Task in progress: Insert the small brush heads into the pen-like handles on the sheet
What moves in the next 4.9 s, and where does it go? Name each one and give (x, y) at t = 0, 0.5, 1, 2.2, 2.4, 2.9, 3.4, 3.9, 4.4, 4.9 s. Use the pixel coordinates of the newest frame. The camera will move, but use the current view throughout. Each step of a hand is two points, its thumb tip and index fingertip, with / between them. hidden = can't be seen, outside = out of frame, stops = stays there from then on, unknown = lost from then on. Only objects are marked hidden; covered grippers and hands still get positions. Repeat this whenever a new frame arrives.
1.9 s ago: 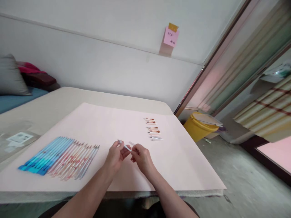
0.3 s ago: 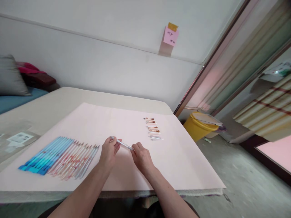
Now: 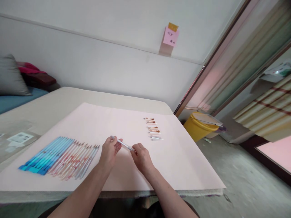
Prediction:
right hand: (134, 150)/(132, 151) (135, 150)/(132, 151) (128, 154)/(127, 156) (127, 155)/(127, 155) (127, 155)/(127, 156) (128, 155)/(127, 155) (127, 155)/(127, 155) (128, 153)/(127, 154) stops

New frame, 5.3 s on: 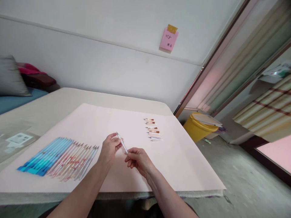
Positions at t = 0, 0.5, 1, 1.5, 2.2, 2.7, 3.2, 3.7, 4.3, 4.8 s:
pale blue pen tip section with cartridge: (119, 136) (118, 137) (114, 137) (116, 136) (117, 136) (110, 142) (106, 145) (103, 148) stops
pale blue pen barrel: (124, 147) (124, 147) (123, 147) (122, 149) (122, 149) (106, 160) (101, 161) (95, 162) stops
pale blue pen grip section: (153, 140) (153, 140) (153, 140) (153, 140) (153, 140) (153, 140) (153, 140) (153, 140) (141, 145) (133, 147)
small brush head with clear cartridge: (154, 137) (154, 137) (154, 137) (154, 137) (154, 137) (154, 137) (154, 137) (154, 137) (141, 143) (133, 144)
pale blue pen barrel: (159, 139) (159, 139) (159, 139) (159, 139) (159, 139) (159, 139) (159, 139) (159, 139) (142, 142) (135, 143)
left hand: (121, 139)/(117, 134) (121, 139)/(116, 134) (116, 138)/(113, 134) (117, 138)/(115, 133) (118, 138)/(115, 134) (111, 147)/(111, 140) (100, 147)/(105, 145) (120, 152)/(122, 150) (130, 161)/(133, 161) (133, 154)/(132, 153)
right hand: (127, 154)/(127, 154) (127, 153)/(126, 155) (130, 151)/(127, 152) (126, 159)/(125, 155) (126, 159)/(124, 154) (128, 155)/(127, 153) (137, 147)/(135, 146) (161, 142)/(159, 136) (148, 145)/(145, 145) (142, 149)/(138, 149)

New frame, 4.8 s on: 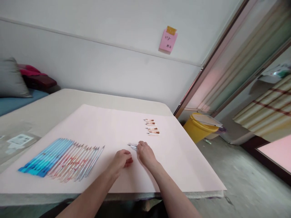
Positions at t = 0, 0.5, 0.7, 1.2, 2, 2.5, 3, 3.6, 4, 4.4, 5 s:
pale blue pen grip section: (133, 148) (124, 149) (122, 148) (113, 144) (123, 144) (122, 143) (120, 144) (109, 140) (107, 139) (115, 141) (115, 140)
small brush head with clear cartridge: (133, 145) (134, 146) (133, 146) (125, 148) (127, 149) (127, 148) (126, 148) (115, 142) (113, 141) (120, 143) (121, 142)
pale blue pen barrel: (135, 144) (133, 144) (133, 144) (133, 144) (133, 144) (133, 144) (133, 144) (129, 146) stops
left hand: (133, 155)/(132, 154) (123, 147)/(124, 147) (120, 145)/(121, 146) (113, 142)/(113, 143) (126, 143)/(126, 145) (126, 144)/(125, 144) (126, 143)/(124, 144) (114, 140)/(111, 140) (112, 138)/(110, 139) (119, 140)/(118, 141) (121, 139)/(119, 140)
right hand: (142, 150)/(138, 150) (141, 148)/(139, 150) (143, 150)/(141, 151) (135, 153)/(134, 154) (134, 153)/(132, 156) (133, 152)/(132, 157) (132, 150)/(132, 155) (136, 149)/(135, 149) (134, 149)/(133, 150) (134, 151)/(132, 152) (134, 150)/(131, 151)

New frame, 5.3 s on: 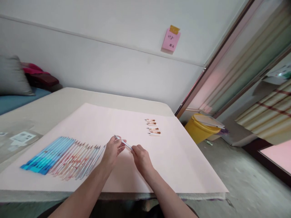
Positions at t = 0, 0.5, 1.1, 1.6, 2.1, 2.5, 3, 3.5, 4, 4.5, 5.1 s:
left hand: (122, 138)/(121, 138) (122, 137)/(120, 136) (121, 137)/(119, 134) (121, 137)/(116, 133) (122, 137)/(117, 134) (122, 137)/(117, 135) (121, 138)/(116, 134) (120, 137)/(116, 134) (120, 138)/(116, 134) (120, 138)/(117, 133) (117, 137)/(114, 133)
right hand: (133, 151)/(131, 154) (132, 153)/(131, 158) (132, 153)/(131, 158) (132, 154)/(130, 158) (132, 154)/(130, 158) (132, 154)/(130, 158) (132, 154)/(130, 158) (132, 154)/(130, 158) (132, 155)/(130, 158) (129, 155)/(129, 156) (129, 159)/(127, 149)

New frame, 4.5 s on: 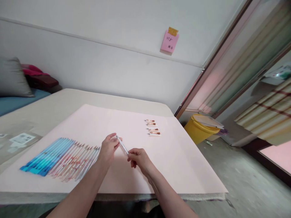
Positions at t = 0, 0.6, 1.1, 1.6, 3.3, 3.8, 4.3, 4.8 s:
pale blue pen grip section: (118, 138) (116, 138) (118, 138) (119, 138) (105, 149) stops
pale blue pen barrel: (125, 149) (123, 150) (122, 150) (122, 151) (98, 165) stops
right hand: (129, 155)/(128, 157) (128, 160)/(127, 150) (126, 165)/(120, 160) (121, 168)/(120, 159) (127, 150)/(128, 145) stops

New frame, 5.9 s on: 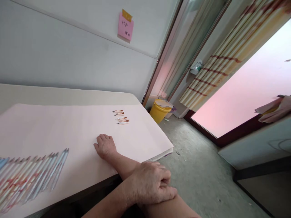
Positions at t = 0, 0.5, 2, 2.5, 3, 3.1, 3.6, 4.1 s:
left hand: (174, 192)/(163, 187) (173, 188)/(166, 188) (163, 181)/(168, 176) (139, 204)/(144, 199) unknown
right hand: (95, 144)/(98, 140) (95, 144)/(97, 140) (95, 144)/(97, 140) (95, 144)/(98, 140) (95, 144)/(98, 140) (95, 144)/(98, 140) (110, 133)/(108, 130) (126, 125)/(124, 122)

